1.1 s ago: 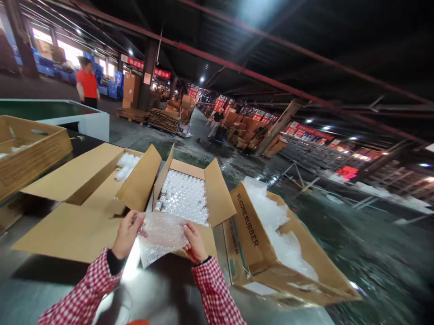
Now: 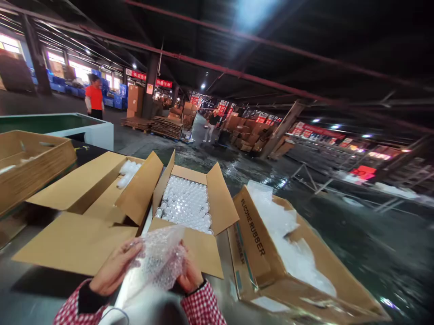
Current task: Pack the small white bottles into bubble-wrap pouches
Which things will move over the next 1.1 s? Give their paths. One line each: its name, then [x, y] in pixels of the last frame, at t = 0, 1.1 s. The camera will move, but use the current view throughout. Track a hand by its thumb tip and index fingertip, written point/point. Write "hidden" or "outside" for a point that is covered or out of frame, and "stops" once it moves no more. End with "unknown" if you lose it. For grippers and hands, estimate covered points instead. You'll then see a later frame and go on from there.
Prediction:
clear bubble-wrap pouch: [159, 260] [129, 261]
left hand: [143, 244]/[147, 241] [124, 243]/[124, 255]

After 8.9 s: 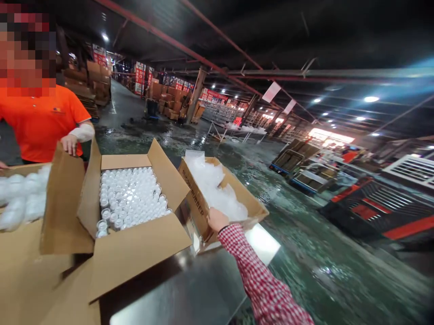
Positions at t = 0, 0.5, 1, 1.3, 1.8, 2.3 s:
clear bubble-wrap pouch: hidden hidden [148, 267] outside outside outside

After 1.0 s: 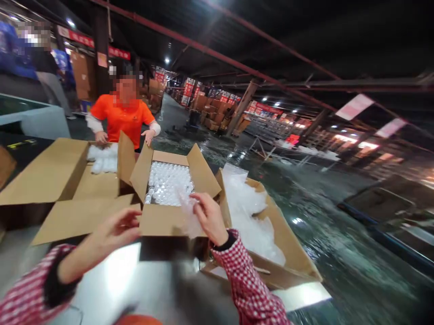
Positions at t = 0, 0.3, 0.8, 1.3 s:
clear bubble-wrap pouch: [191, 213] [147, 250] [136, 272] [127, 252]
left hand: [156, 233]/[153, 215] [135, 251]/[141, 238] [124, 251]/[119, 266] [113, 237]/[113, 249]
right hand: [198, 204]/[190, 197] [154, 233]/[148, 233] [158, 199]/[154, 199] [151, 196]/[152, 193]

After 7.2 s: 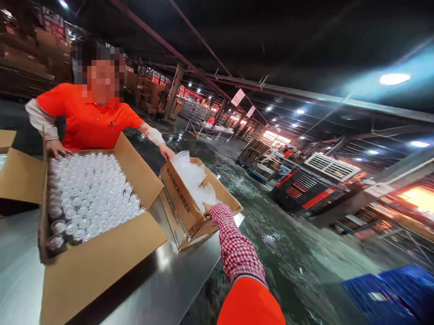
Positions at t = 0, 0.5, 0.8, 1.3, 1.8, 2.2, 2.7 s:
clear bubble-wrap pouch: hidden hidden [198, 189] outside outside outside outside

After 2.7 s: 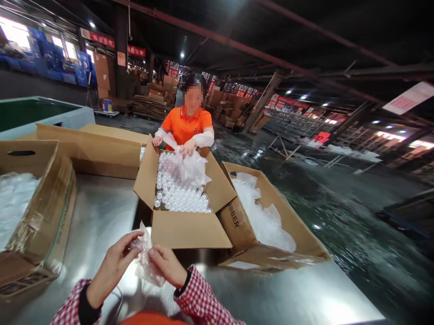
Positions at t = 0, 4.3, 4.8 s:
clear bubble-wrap pouch: [155, 298] hidden [147, 277]

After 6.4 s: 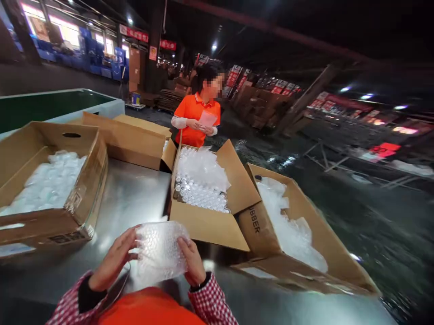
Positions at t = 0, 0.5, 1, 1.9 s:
clear bubble-wrap pouch: [160, 252] [153, 242] [158, 223] [141, 221]
left hand: [136, 235]/[142, 235] [141, 217]/[145, 216] [159, 224]/[152, 226] [144, 198]/[139, 209]

